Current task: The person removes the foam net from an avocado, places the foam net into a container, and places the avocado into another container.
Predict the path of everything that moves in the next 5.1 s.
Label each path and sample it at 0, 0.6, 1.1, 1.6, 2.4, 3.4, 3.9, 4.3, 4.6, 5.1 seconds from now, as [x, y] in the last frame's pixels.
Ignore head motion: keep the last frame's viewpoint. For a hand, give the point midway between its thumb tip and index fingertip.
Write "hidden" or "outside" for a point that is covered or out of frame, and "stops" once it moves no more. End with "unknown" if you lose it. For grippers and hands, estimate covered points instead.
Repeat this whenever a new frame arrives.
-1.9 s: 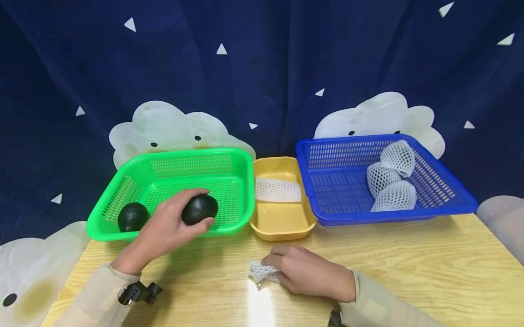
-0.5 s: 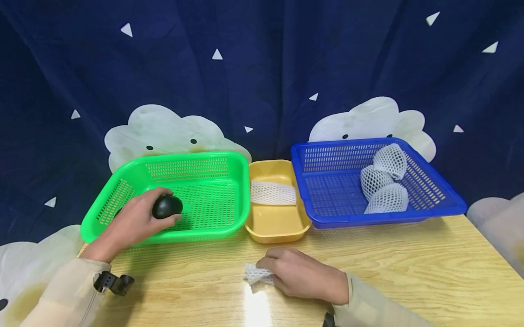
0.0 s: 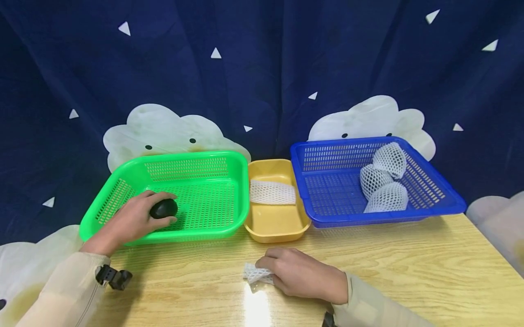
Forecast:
dark avocado: [162, 209] [158, 210] [157, 212] [156, 216] [153, 224] stops
left hand: [179, 208] [174, 211] [171, 212] [169, 215] [169, 201] [189, 200] [201, 210] [211, 218] [217, 225] [226, 235]

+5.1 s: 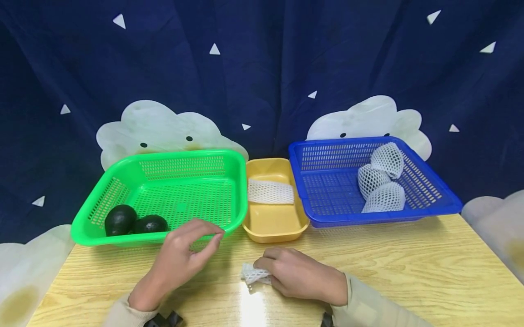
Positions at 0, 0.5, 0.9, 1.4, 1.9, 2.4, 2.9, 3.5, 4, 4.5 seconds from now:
white foam net: [258, 274] [259, 272] [266, 261] [272, 244] [272, 234] [261, 213] [256, 196] [254, 183] [255, 188] [255, 192]
left hand: [225, 236] [228, 241] [237, 252] [246, 262] [250, 268] [252, 271] stops
right hand: [265, 271] [266, 269] [273, 257] [283, 240] [284, 229] [274, 208] [269, 192] [265, 178] [269, 185] [265, 190]

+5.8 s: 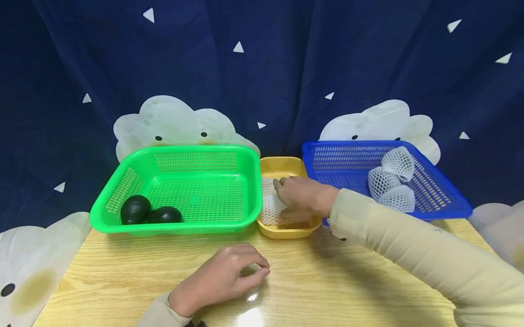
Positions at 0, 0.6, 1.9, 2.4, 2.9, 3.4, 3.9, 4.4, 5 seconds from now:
right hand: [279, 199] [301, 188] [358, 179] [377, 189] [391, 189] [388, 198] [381, 209] [381, 209] [388, 205]

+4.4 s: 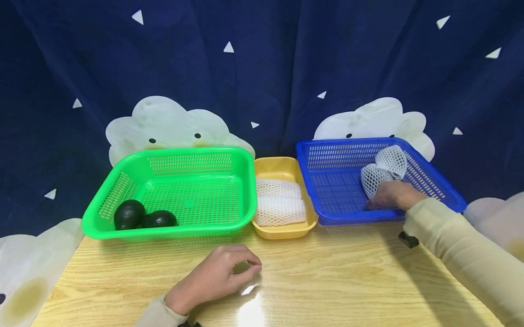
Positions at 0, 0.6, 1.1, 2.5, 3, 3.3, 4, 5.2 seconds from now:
dark avocado: hidden [392, 204] hidden [370, 183] [359, 183] [350, 187] [322, 230] [289, 276]
white foam net: hidden [391, 208] hidden [367, 186] [356, 186] [348, 190] [318, 233] [287, 276]

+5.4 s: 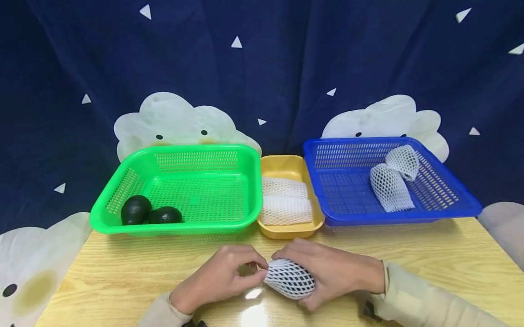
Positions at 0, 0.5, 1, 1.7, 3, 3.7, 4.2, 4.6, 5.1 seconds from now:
dark avocado: [293, 279] [290, 282] [288, 286] [287, 284] [286, 285] [286, 284] [285, 283] [280, 281] [278, 281]
left hand: [269, 272] [268, 272] [268, 271] [271, 271] [277, 280] [285, 279] stops
right hand: [288, 281] [284, 283] [282, 287] [281, 289] [282, 288] [292, 290] [294, 294] [290, 292] [286, 291]

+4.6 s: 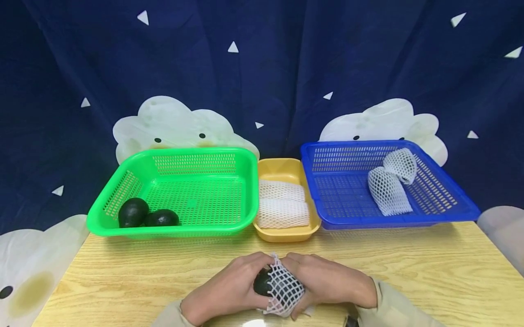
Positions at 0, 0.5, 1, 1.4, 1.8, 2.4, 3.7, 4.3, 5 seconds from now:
dark avocado: [275, 284] [273, 284] [271, 284] [269, 285] [269, 285] [266, 282] [256, 271] [248, 265] [244, 259]
white foam net: [285, 288] [283, 288] [283, 288] [283, 289] [283, 288] [282, 284] [281, 274] [280, 275] [278, 278]
left hand: [281, 282] [281, 283] [282, 282] [282, 283] [280, 283] [276, 278] [272, 272] [266, 265] [263, 257]
right hand: [285, 296] [282, 294] [283, 292] [283, 291] [283, 294] [283, 286] [284, 279] stops

